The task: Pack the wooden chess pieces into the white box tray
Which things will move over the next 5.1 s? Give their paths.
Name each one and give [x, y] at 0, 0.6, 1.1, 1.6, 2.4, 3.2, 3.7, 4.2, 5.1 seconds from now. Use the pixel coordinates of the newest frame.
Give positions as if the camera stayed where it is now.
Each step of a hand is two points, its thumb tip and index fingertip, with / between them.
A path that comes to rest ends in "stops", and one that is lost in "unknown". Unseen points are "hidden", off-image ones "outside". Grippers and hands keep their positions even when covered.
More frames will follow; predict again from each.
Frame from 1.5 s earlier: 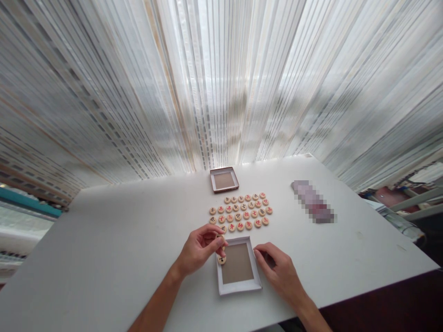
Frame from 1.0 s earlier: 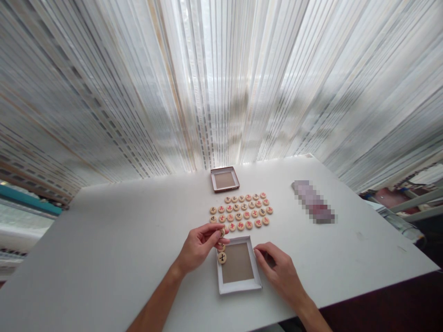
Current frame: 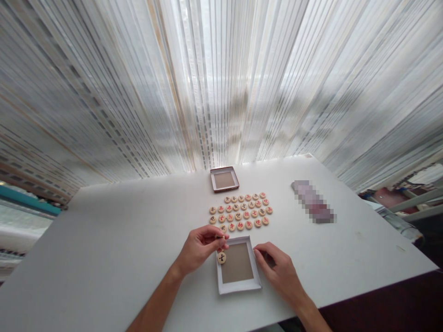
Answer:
wooden chess piece with black elephant character: [223, 240] [221, 235] [222, 232] [225, 248] [230, 257] [222, 272] stops
left hand: [225, 240]/[224, 238] [221, 232]/[224, 232] [219, 233]/[225, 227] [227, 251]/[228, 248] [225, 251]/[226, 250] [224, 263]/[212, 280] stops
right hand: [257, 251]/[254, 254] [257, 251]/[254, 254] [258, 251]/[254, 254] [259, 252]/[256, 254] [236, 260]/[233, 256] [228, 268]/[229, 275] [228, 266]/[228, 272] [224, 267]/[226, 271] [229, 265]/[226, 267]

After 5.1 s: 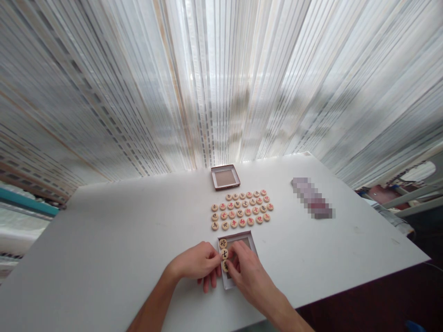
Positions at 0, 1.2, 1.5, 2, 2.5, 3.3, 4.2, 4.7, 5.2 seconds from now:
wooden chess piece with black horse character: [215, 226] [215, 226] [215, 226] [215, 226] [215, 226] [215, 227] [217, 232] [234, 242] [236, 243]
left hand: [227, 259]/[216, 278] [211, 224]/[212, 227] [212, 224]/[211, 222] [211, 223]/[212, 221] [211, 223]/[213, 221] [215, 230]/[216, 231] [218, 234]/[216, 231] [234, 248]/[228, 248] [236, 249]/[236, 240]
right hand: [232, 261]/[229, 263] [275, 224]/[274, 222] [271, 228]/[270, 227] [264, 236]/[262, 236] [263, 238]/[261, 239] [264, 238]/[261, 239] [265, 237]/[261, 237] [246, 248]/[242, 245] [243, 248]/[238, 245]

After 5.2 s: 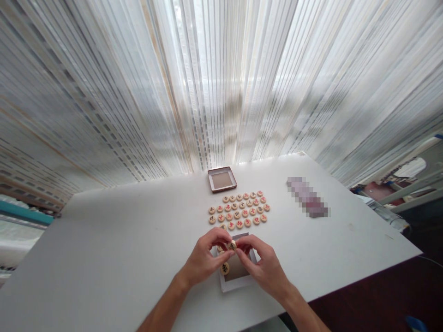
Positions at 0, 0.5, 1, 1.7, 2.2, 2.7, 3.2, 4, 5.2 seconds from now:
wooden chess piece with black horse character: [233, 245] [231, 244] [233, 244] [234, 245] [237, 246] [248, 237] [258, 234] stops
left hand: [233, 252]/[232, 242] [234, 251]/[233, 240] [232, 246]/[234, 240] [232, 248]/[236, 238] [233, 248]/[234, 245] [222, 237]/[223, 237] [221, 246]/[218, 246] stops
right hand: [240, 250]/[235, 247] [239, 250]/[234, 244] [239, 252]/[234, 244] [239, 251]/[235, 243] [238, 251]/[236, 245] [251, 241]/[248, 235] [259, 239]/[257, 233] [259, 238]/[254, 231] [261, 237]/[256, 234]

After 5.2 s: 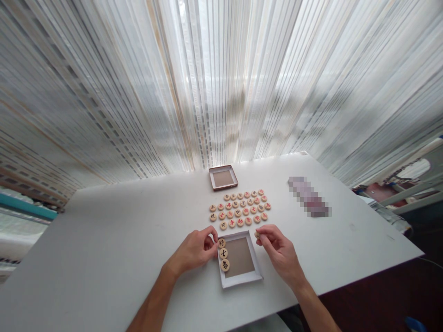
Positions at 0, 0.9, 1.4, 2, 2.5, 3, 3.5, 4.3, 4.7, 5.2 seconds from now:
wooden chess piece with black horse character: [258, 234] [259, 238] [254, 237] [246, 244] [234, 260] [228, 279] stops
right hand: [261, 235]/[257, 232] [256, 238]/[258, 237] [256, 238]/[253, 235] [248, 249]/[246, 246] [237, 263]/[232, 264] [228, 279]/[227, 281] [227, 279]/[226, 281] [239, 270]/[230, 271] [235, 270]/[228, 272] [237, 257]/[228, 262]

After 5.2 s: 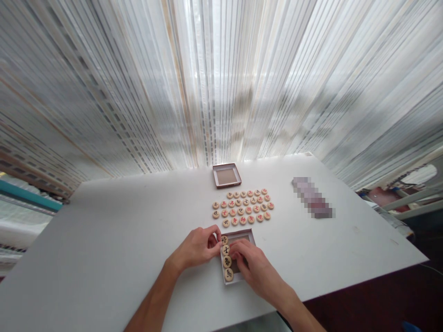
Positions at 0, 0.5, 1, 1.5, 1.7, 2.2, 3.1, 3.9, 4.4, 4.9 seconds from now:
wooden chess piece with black advisor character: [246, 201] [246, 201] [246, 201] [246, 201] [246, 201] [245, 201] [230, 224] [224, 222] [226, 224] [226, 225]
left hand: [221, 245]/[221, 244] [221, 244]/[221, 242] [221, 237]/[220, 237] [220, 225]/[218, 229] [220, 226]/[218, 229] [220, 226]/[217, 230] [229, 232]/[231, 228] [223, 223]/[221, 222] [224, 227]/[224, 221] [226, 229]/[225, 222]
right hand: [239, 254]/[230, 258] [236, 253]/[226, 255] [247, 251]/[238, 250] [271, 230]/[264, 222] [258, 208]/[253, 208] [244, 202]/[246, 203] [233, 231]/[228, 223] [226, 232]/[221, 224] [229, 229]/[227, 221] [231, 229]/[228, 222]

